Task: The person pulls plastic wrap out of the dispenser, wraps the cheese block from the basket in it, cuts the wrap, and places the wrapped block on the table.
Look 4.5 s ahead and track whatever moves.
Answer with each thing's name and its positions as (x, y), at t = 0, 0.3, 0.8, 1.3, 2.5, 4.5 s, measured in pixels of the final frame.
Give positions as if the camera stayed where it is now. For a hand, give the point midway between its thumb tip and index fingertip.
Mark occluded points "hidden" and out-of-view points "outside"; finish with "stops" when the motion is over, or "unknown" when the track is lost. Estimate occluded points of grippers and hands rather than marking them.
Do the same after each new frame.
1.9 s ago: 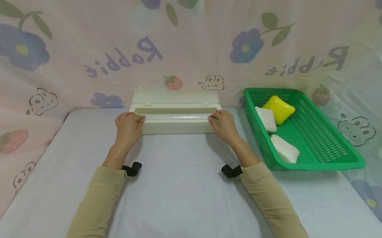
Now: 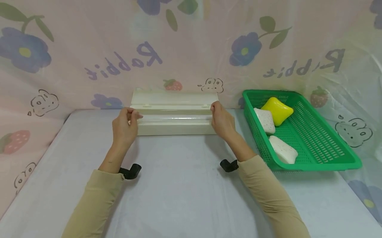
clear plastic wrap sheet: (175, 117) (174, 116) (175, 115) (174, 114) (174, 106) (172, 82)
left hand: (136, 111) (134, 109) (133, 109) (131, 106) (118, 97) unknown
right hand: (214, 108) (211, 111) (216, 108) (217, 105) (227, 92) (252, 49)

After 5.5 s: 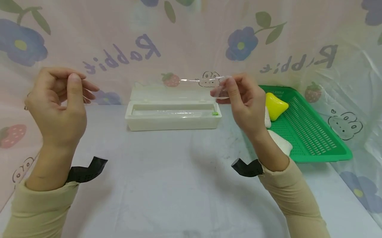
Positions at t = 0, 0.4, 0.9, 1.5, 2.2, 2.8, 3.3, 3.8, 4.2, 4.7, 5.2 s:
clear plastic wrap sheet: (166, 97) (169, 108) (171, 127) (174, 144) (173, 153) (173, 159) (171, 161) stops
left hand: (79, 72) (98, 90) (120, 117) (138, 149) (138, 177) (134, 193) (128, 149) (136, 146) (136, 148) (136, 148) (134, 151)
right hand: (227, 82) (223, 99) (218, 126) (217, 155) (218, 179) (220, 183) (221, 156) (237, 136) (258, 125) (274, 127) (282, 139)

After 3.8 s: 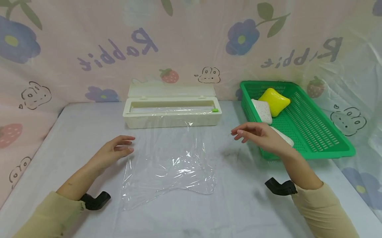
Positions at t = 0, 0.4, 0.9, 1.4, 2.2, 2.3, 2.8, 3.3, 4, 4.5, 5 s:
white speckled cheese block: (282, 139) (282, 139) (282, 139) (282, 139) (283, 138) (284, 135) (286, 109) (264, 109) (234, 120) (219, 126) (199, 133)
right hand: (238, 134) (260, 122) (275, 124) (283, 137) (288, 134) (290, 130) (297, 105) (272, 105) (239, 116) (225, 123) (204, 131)

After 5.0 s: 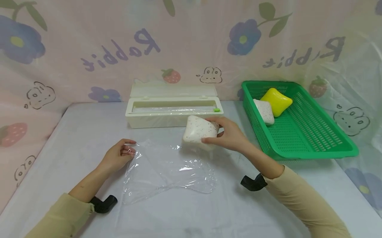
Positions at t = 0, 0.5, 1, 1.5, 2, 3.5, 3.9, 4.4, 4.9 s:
clear plastic wrap sheet: (170, 159) (170, 159) (170, 159) (169, 160) (170, 160) (172, 155) (172, 148) stops
white speckled cheese block: (201, 133) (187, 141) (174, 148) (170, 154) stops
left hand: (135, 150) (136, 150) (136, 150) (135, 150) (136, 153) (137, 187) (137, 173) (137, 158) (138, 154)
right hand: (205, 131) (191, 138) (178, 144) (173, 150) (179, 148) (213, 181) (214, 168) (209, 154) (205, 147)

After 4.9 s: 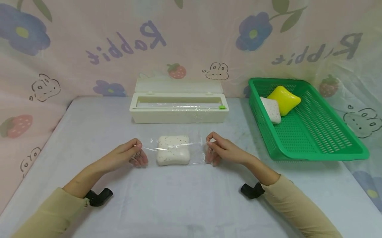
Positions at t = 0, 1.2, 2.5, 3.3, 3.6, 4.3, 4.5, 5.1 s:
clear plastic wrap sheet: (174, 144) (176, 147) (175, 147) (174, 133) (174, 130) (174, 126) stops
white speckled cheese block: (173, 150) (173, 150) (174, 152) (174, 134) (174, 131) (174, 127) stops
left hand: (142, 150) (146, 155) (161, 157) (161, 132) (161, 125) (162, 122) (162, 121) (150, 129)
right hand: (209, 145) (211, 151) (187, 157) (188, 129) (188, 127) (187, 121) (188, 120) (200, 127)

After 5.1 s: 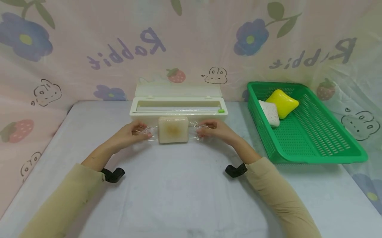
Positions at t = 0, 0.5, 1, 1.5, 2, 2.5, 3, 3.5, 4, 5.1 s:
left hand: (150, 132) (140, 130) (141, 128) (135, 111) (161, 100) (186, 98) (206, 102) (216, 106) (222, 110) (216, 111)
right hand: (200, 130) (209, 126) (221, 124) (226, 109) (221, 107) stops

